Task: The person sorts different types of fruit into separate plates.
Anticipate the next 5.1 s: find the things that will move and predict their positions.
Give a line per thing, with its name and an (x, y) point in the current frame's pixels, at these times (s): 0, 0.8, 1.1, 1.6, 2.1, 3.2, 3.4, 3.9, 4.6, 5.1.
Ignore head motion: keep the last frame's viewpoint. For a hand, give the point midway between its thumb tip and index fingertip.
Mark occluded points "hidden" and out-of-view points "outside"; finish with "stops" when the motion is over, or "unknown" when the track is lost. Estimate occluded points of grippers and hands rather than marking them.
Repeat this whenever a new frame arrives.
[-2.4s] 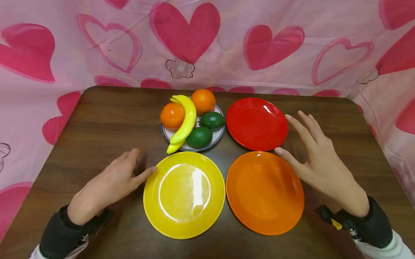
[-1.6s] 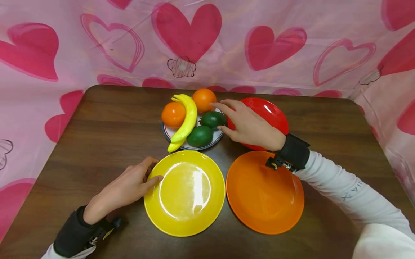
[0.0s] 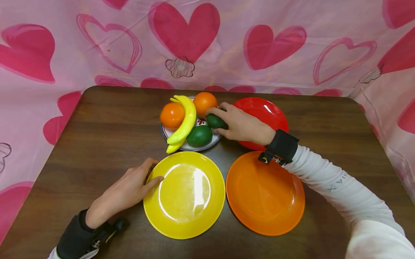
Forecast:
green lime: (217, 121) (211, 131) (201, 153) (186, 181) (186, 187) (195, 185) stops
green lime: (199, 136) (199, 136) (199, 136) (199, 136) (199, 136) (199, 136) (199, 136) (201, 132) (201, 132) (207, 132)
right hand: (207, 124) (200, 134) (188, 156) (174, 186) (174, 194) (192, 133) (195, 130) (191, 132) (197, 133) (201, 133)

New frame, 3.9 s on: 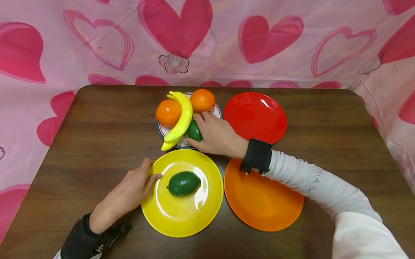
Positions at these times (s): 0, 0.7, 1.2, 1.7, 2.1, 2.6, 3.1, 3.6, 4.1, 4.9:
green lime: (195, 130) (196, 130) (202, 130) (206, 131) (205, 141) (198, 167) (200, 174) (200, 180) (201, 180) (208, 178)
right hand: (187, 130) (193, 130) (197, 130) (202, 132) (196, 140) (184, 172) (189, 181) (188, 189) (187, 189) (266, 153)

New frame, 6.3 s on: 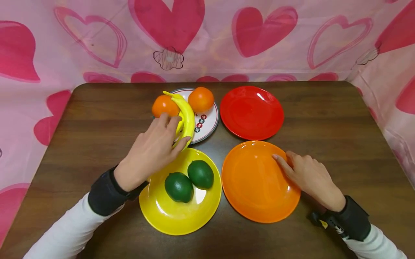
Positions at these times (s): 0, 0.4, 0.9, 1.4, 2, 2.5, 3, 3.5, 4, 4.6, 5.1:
yellow banana: (189, 122) (187, 113) (188, 116) (189, 115) (232, 129) (266, 168) (266, 180) (265, 184) (264, 186) (260, 187) (260, 187)
yellow banana: (180, 123) (180, 123) (180, 123) (180, 123) (180, 123) (180, 123) (180, 123) (180, 123) (180, 123) (180, 123) (185, 109)
left hand: (180, 133) (197, 124) (194, 126) (193, 123) (233, 143) (264, 182) (263, 196) (262, 199) (259, 182) (196, 115) (184, 120)

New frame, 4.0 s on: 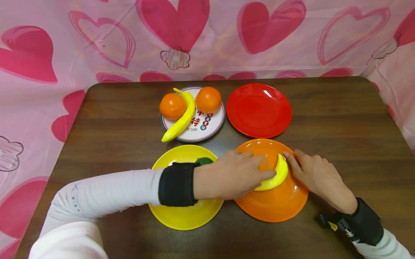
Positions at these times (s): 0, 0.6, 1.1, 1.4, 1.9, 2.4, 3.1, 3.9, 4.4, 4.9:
yellow banana: (188, 115) (188, 115) (190, 106) (192, 108) (193, 111) (194, 110) (222, 113) (268, 153) (264, 166) (265, 176)
left hand: (264, 181) (201, 113) (190, 118) (188, 121) (187, 121) (188, 114) (217, 115) (259, 159) (255, 170) (262, 179)

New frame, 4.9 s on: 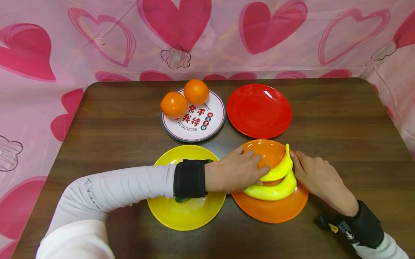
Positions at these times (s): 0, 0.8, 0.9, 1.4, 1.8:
left hand: (262, 180) (248, 163) (241, 157) (204, 131) (183, 106)
right hand: (291, 163) (302, 147) (301, 141) (290, 103) (280, 101)

